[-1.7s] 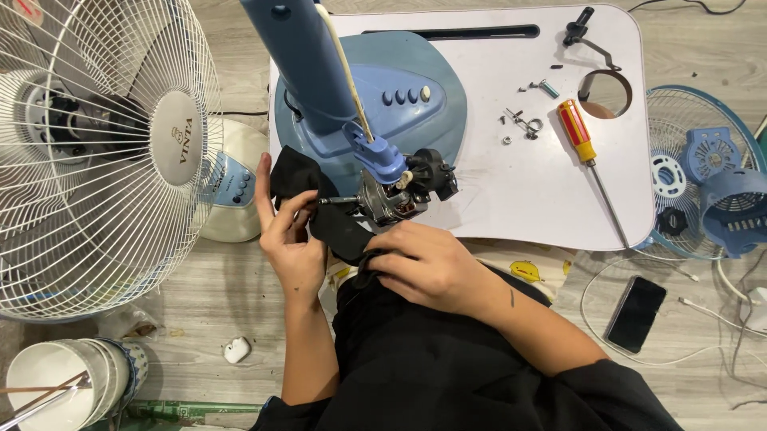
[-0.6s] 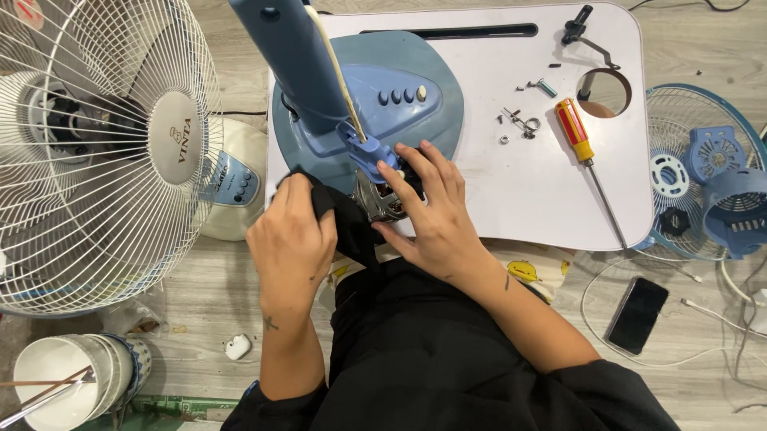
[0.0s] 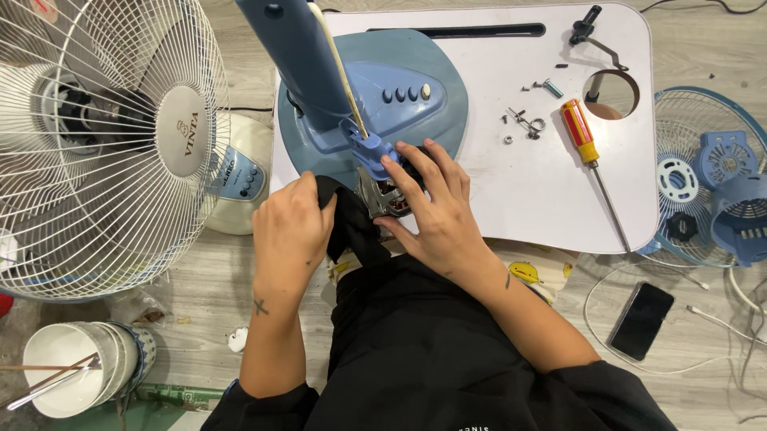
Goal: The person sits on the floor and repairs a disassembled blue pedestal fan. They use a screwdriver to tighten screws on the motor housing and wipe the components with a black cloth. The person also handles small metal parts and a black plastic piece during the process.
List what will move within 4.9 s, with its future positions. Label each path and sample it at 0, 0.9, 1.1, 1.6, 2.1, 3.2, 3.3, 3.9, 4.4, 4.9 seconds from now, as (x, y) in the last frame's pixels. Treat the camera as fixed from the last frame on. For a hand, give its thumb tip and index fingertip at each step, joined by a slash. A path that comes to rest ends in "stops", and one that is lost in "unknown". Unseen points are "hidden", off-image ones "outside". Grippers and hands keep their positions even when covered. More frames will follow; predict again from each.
black cloth: (348, 220) (283, 229) (287, 229) (313, 214) (312, 219) (318, 215) (317, 217) (317, 213) (301, 241) (338, 264)
left hand: (328, 192)/(313, 211) (276, 217)/(242, 213) (295, 217)/(261, 211) (324, 212)/(290, 201) (314, 203)/(282, 191) (335, 209)/(297, 207) (332, 203)/(296, 202) (329, 200)/(293, 200) (330, 202)/(296, 202) (325, 211)/(302, 211)
right hand: (373, 215)/(383, 154) (375, 214)/(380, 153) (375, 213)/(380, 154) (377, 214)/(380, 154) (377, 213)/(380, 154) (381, 212)/(380, 156) (380, 213)/(380, 156) (381, 212)/(380, 156) (379, 215)/(371, 191) (348, 238)/(347, 225)

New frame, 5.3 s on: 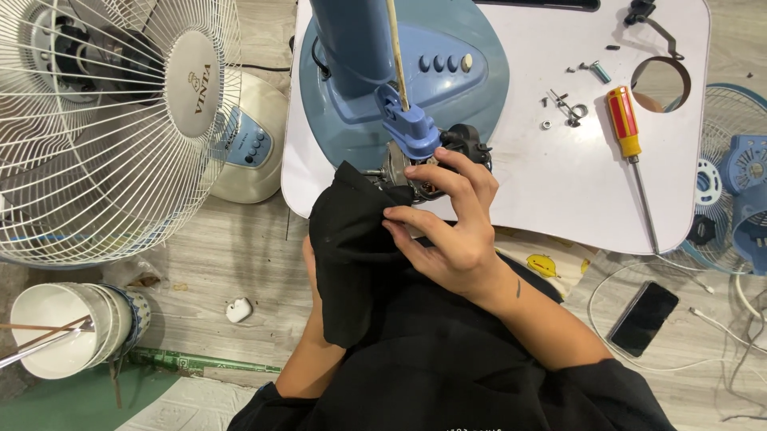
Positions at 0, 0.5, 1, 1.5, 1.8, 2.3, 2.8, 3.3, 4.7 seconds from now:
black cloth: (352, 245) (355, 245) (355, 245) (296, 248) (279, 234) (276, 227) (257, 227) (308, 183) (363, 181)
tiny dark fragment: hidden hidden (401, 224) hidden hidden hidden (553, 65) stops
left hand: (331, 194)/(306, 190) (326, 205)/(302, 200) (326, 209)/(302, 205) (333, 202)/(310, 197) (332, 198)/(309, 190) (329, 197)/(306, 189) (353, 182)/(324, 170) (372, 179)/(337, 163) (372, 181)/(365, 164)
right hand: (382, 211)/(384, 212) (385, 209)/(387, 209) (400, 215)/(402, 216) (547, 118)/(555, 117) (554, 82)/(552, 76) (573, 73)/(562, 63) (576, 90)/(574, 67) (533, 191)/(526, 183) (510, 194)/(507, 189)

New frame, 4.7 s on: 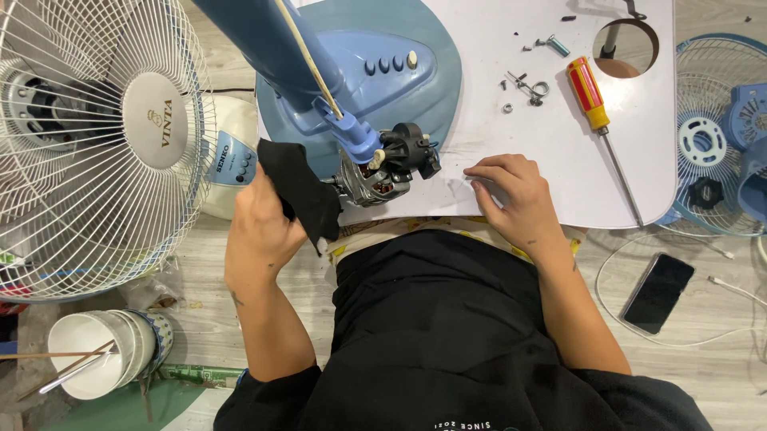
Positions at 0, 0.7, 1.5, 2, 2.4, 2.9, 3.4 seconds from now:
black cloth: (302, 192) (318, 197) (318, 189) (322, 209) (322, 214) (271, 191) (296, 198)
left hand: (313, 191)/(299, 175) (279, 200)/(296, 163) (280, 181)/(303, 172) (289, 196)/(277, 204) (281, 196)/(287, 210) (221, 213)/(234, 176) (268, 216)/(278, 182)
right hand: (472, 180)/(467, 176) (465, 184)/(465, 160) (373, 204)/(388, 150) (370, 204)/(373, 156) (376, 204)/(377, 158) (389, 209)/(393, 172) (409, 203)/(432, 169)

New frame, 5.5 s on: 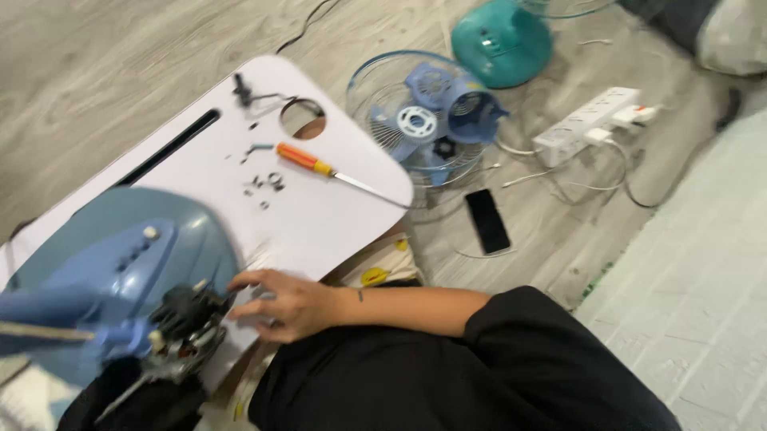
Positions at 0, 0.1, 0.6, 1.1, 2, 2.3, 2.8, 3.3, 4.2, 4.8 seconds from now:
black cloth: (138, 401) (126, 410) outside (145, 391) (146, 427) outside outside (140, 424) (164, 393) (165, 394)
left hand: (134, 392)/(118, 370) (112, 419)/(95, 402) outside (162, 384)/(145, 382) outside outside outside (147, 417)/(99, 426) (154, 385)/(132, 386) (171, 385)/(141, 376)
right hand: (253, 321)/(234, 313) (264, 308)/(242, 299) (247, 325)/(260, 320) (237, 335)/(241, 327) (250, 350)/(233, 347) (256, 383)/(223, 354) (268, 359)/(269, 361) (259, 357)/(257, 350) (261, 347)/(260, 350) (260, 348)/(260, 350)

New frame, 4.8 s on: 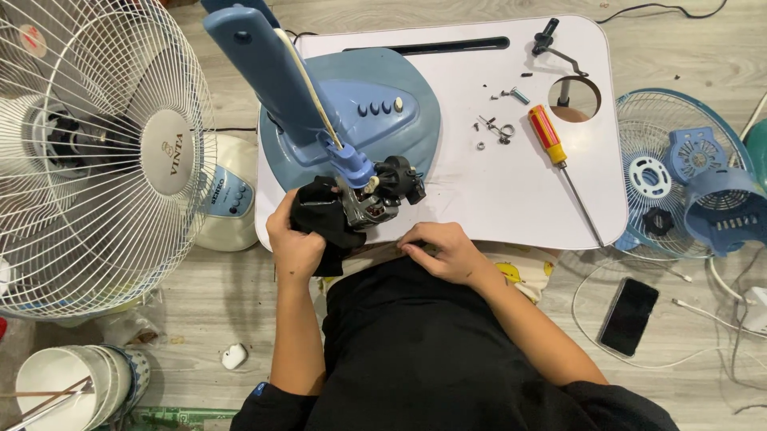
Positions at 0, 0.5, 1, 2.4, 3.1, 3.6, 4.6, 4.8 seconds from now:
black cloth: (324, 219) (326, 216) (328, 211) (247, 249) (348, 238) (394, 252) (452, 190) (453, 186)
blue fan's motor head: (376, 192) (376, 192) (376, 192) (376, 192) (376, 192) (376, 192) (385, 151) (398, 136)
left hand: (328, 216)/(323, 194) (327, 210)/(320, 198) (335, 205)/(321, 205) (239, 240)/(215, 257) (347, 230)/(355, 223) (378, 265)/(385, 245) (403, 192)/(405, 185) (420, 172)/(423, 155)
right hand: (403, 244)/(399, 245) (404, 244)/(400, 246) (403, 242)/(399, 245) (404, 241)/(401, 245) (405, 239)/(401, 245) (415, 257)/(415, 251) (497, 172)/(491, 162) (489, 171)/(483, 164)

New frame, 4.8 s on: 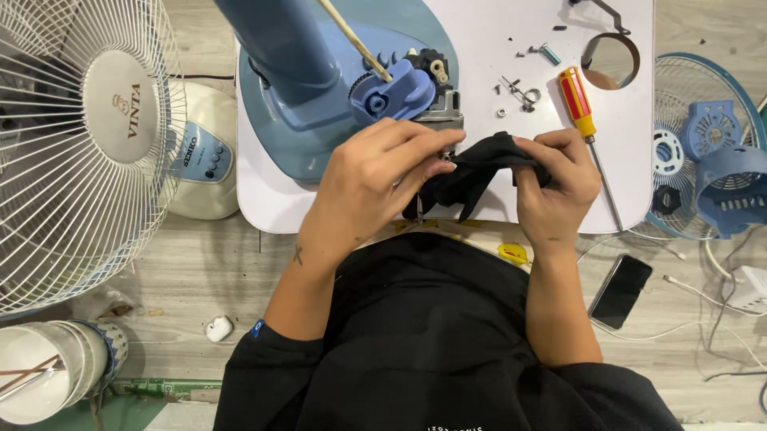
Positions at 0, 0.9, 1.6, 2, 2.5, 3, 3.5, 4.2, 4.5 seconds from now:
black cloth: (479, 168) (461, 179) (437, 186) (437, 182) (449, 186) (443, 176) (447, 179) (445, 189) (441, 191)
left hand: (450, 154)/(456, 133) (431, 171)/(430, 156) (437, 171)/(426, 164) (421, 155)/(425, 141) (430, 172)/(435, 173) (414, 135)/(427, 128) (434, 149)/(431, 135) (422, 158)/(423, 152) (415, 175)/(413, 162)
right hand: (516, 148)/(512, 140) (468, 156)/(468, 151) (457, 160)/(468, 156) (460, 154)/(446, 137) (471, 163)/(465, 157) (465, 143)/(459, 130) (533, 128)/(518, 106) (519, 99)/(522, 86) (515, 104)/(517, 87)

